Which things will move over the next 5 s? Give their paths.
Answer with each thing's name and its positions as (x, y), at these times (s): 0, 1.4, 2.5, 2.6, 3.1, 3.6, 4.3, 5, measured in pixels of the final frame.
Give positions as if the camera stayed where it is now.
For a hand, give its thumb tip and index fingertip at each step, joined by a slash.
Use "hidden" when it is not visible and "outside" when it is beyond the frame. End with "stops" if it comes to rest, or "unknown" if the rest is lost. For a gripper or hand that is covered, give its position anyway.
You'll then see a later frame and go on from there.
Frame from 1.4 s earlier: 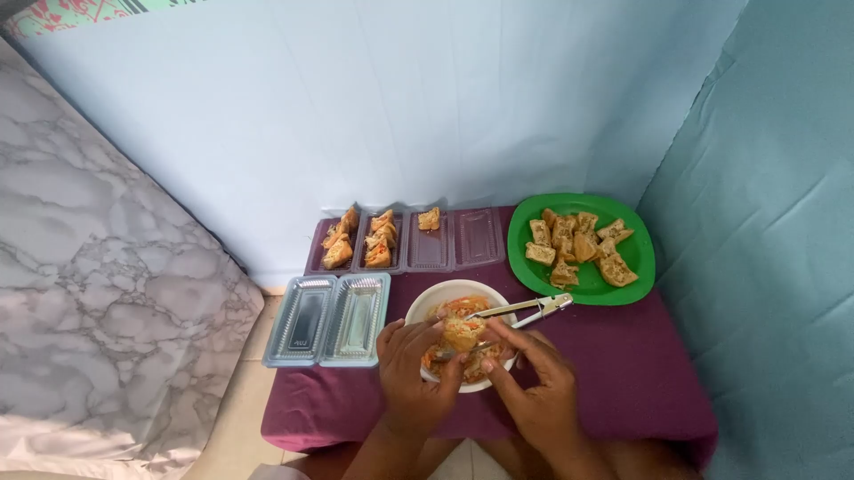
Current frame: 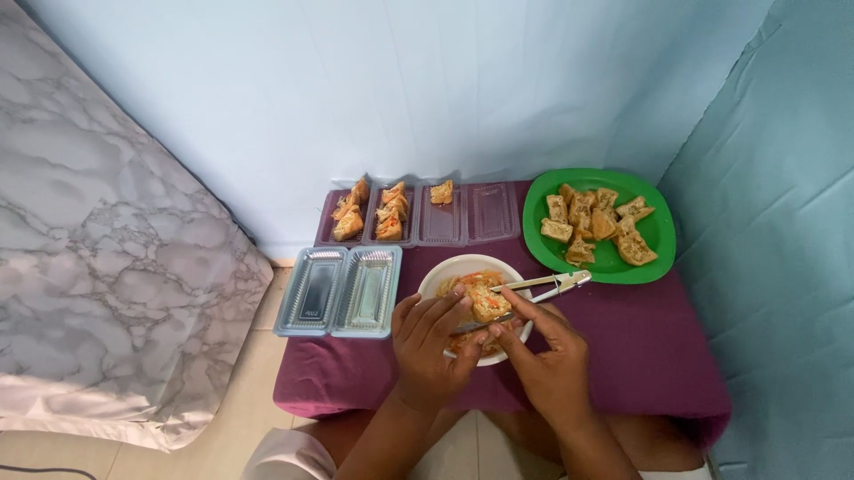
right hand: (494, 336)/(506, 291) (490, 343)/(516, 291) (493, 339)/(502, 304) (492, 338)/(501, 305) (496, 336)/(509, 298) (489, 351)/(476, 312) (478, 353)/(471, 311) (488, 336)/(487, 296)

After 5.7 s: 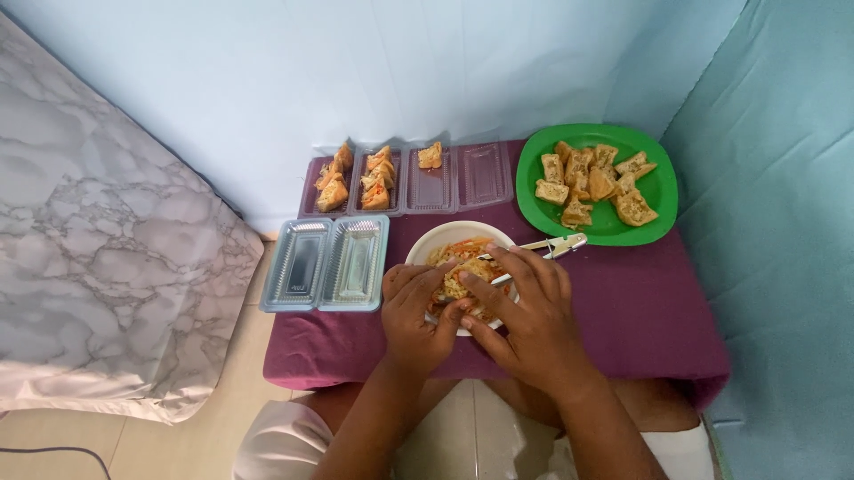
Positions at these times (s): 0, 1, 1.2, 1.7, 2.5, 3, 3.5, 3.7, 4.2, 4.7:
right hand: (463, 316)/(459, 277) (472, 315)/(472, 280) (472, 316)/(471, 278) (470, 320)/(455, 284) (467, 329)/(457, 284) (467, 326)/(462, 278) (462, 329)/(455, 281) (463, 327)/(462, 276) (489, 296)/(495, 260) (481, 289)/(486, 278)

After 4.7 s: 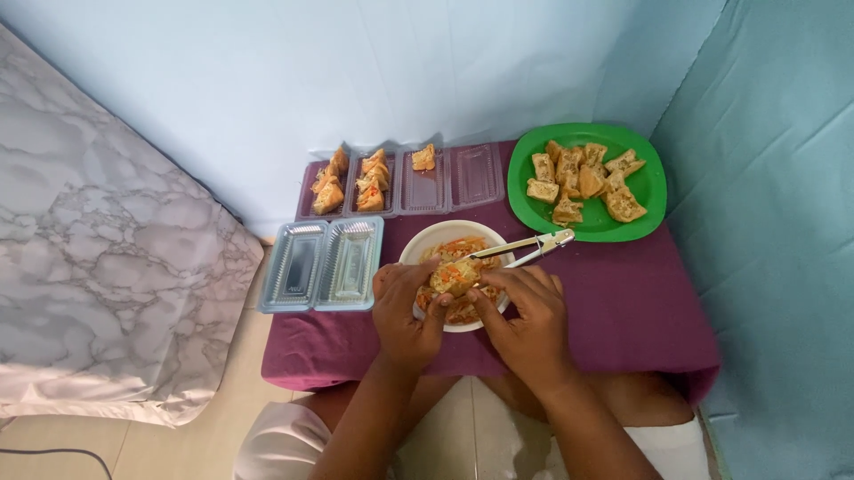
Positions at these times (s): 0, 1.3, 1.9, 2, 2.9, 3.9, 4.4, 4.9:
stuffed fried tofu piece: (455, 277) (468, 266) (467, 265) (466, 266) (438, 279) (437, 283) (441, 289) (445, 294)
left hand: (453, 292)/(439, 257) (459, 310)/(438, 276) (464, 308)/(442, 267) (461, 307)/(442, 265) (438, 294)/(423, 264) (451, 302)/(430, 271) (450, 314)/(433, 275) (449, 320)/(434, 273)
right hand: (472, 289)/(476, 278) (477, 293)/(499, 270) (471, 286)/(501, 267) (466, 287)/(496, 266) (457, 295)/(465, 289) (468, 304)/(480, 272) (452, 305)/(461, 266) (454, 310)/(462, 278)

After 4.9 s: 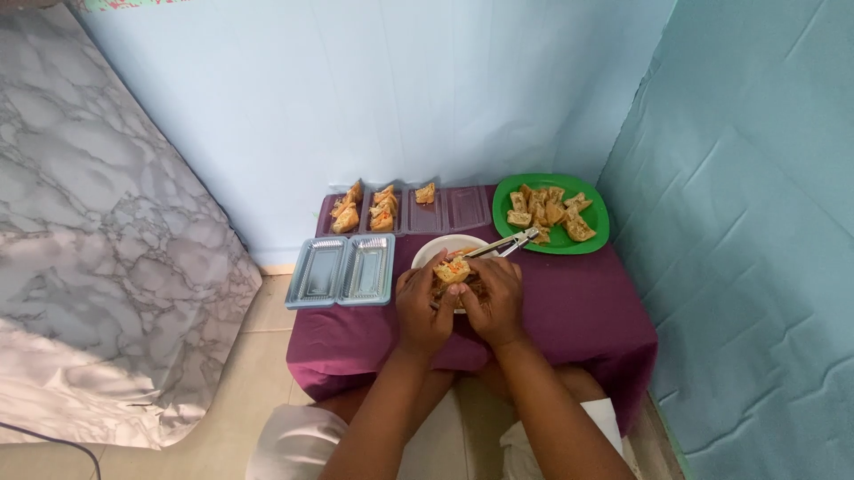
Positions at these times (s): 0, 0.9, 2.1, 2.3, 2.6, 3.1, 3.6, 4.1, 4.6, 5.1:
stuffed fried tofu piece: (452, 271) (452, 273) (460, 262) (459, 260) (460, 260) (462, 259) (470, 261) (472, 258) (470, 257) (462, 256)
left hand: (457, 285)/(446, 253) (448, 287)/(447, 253) (454, 277)/(441, 251) (459, 278)/(442, 249) (462, 281)/(440, 245) (467, 278)/(445, 244) (471, 283)/(455, 248) (472, 283)/(456, 247) (475, 269)/(454, 233) (468, 275)/(448, 235)
right hand: (458, 285)/(463, 264) (458, 288)/(464, 270) (462, 284)/(474, 256) (459, 282)/(473, 253) (458, 280)/(477, 254) (457, 278)/(475, 258) (466, 278)/(483, 259) (472, 282)/(487, 255) (464, 287)/(484, 260) (468, 281)/(481, 245)

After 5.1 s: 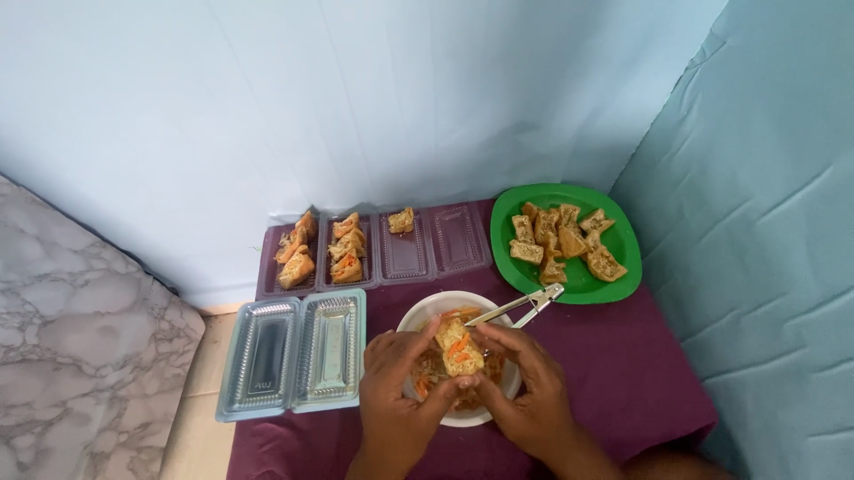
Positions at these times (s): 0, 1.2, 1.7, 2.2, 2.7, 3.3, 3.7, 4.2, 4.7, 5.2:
stuffed fried tofu piece: (459, 349) (463, 347) (464, 345) (465, 343) (441, 237) (442, 229) (441, 232) (444, 238) (447, 234) (440, 237)
left hand: (470, 382)/(437, 324) (471, 372)/(435, 321) (476, 370)/(439, 320) (472, 368)/(438, 318) (456, 261)/(425, 210) (448, 253)/(418, 206) (446, 258)/(423, 216) (449, 264)/(431, 224) (430, 252)/(422, 228) (439, 256)/(419, 224)
right hand: (470, 380)/(484, 329) (480, 361)/(477, 326) (480, 361)/(477, 324) (481, 363)/(478, 324) (449, 268)/(447, 221) (451, 264)/(450, 209) (450, 265)/(450, 209) (453, 269)/(457, 214) (456, 251)/(454, 209) (447, 259)/(457, 213)

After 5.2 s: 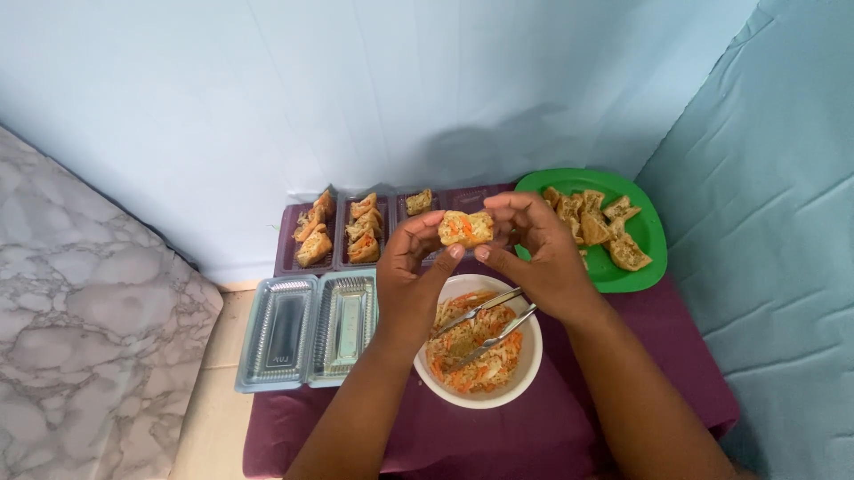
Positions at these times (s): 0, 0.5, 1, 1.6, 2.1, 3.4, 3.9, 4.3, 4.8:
stuffed fried tofu piece: (466, 228) (464, 231) (452, 226) (454, 228) (462, 233) (465, 236) (455, 231) (464, 242) (463, 246)
left hand: (464, 248)/(444, 213) (461, 250)/(443, 215) (452, 242)/(432, 214) (454, 242)/(434, 216) (462, 247)/(443, 222) (461, 255)/(446, 228) (452, 247)/(434, 222) (456, 254)/(448, 226) (462, 257)/(459, 226)
right hand: (472, 251)/(484, 203) (476, 253)/(463, 214) (489, 257)/(490, 207) (500, 282)/(490, 257) (491, 262)/(483, 222) (483, 261)/(482, 209) (477, 260)/(469, 228) (476, 263)/(467, 246) (483, 249)/(468, 243)

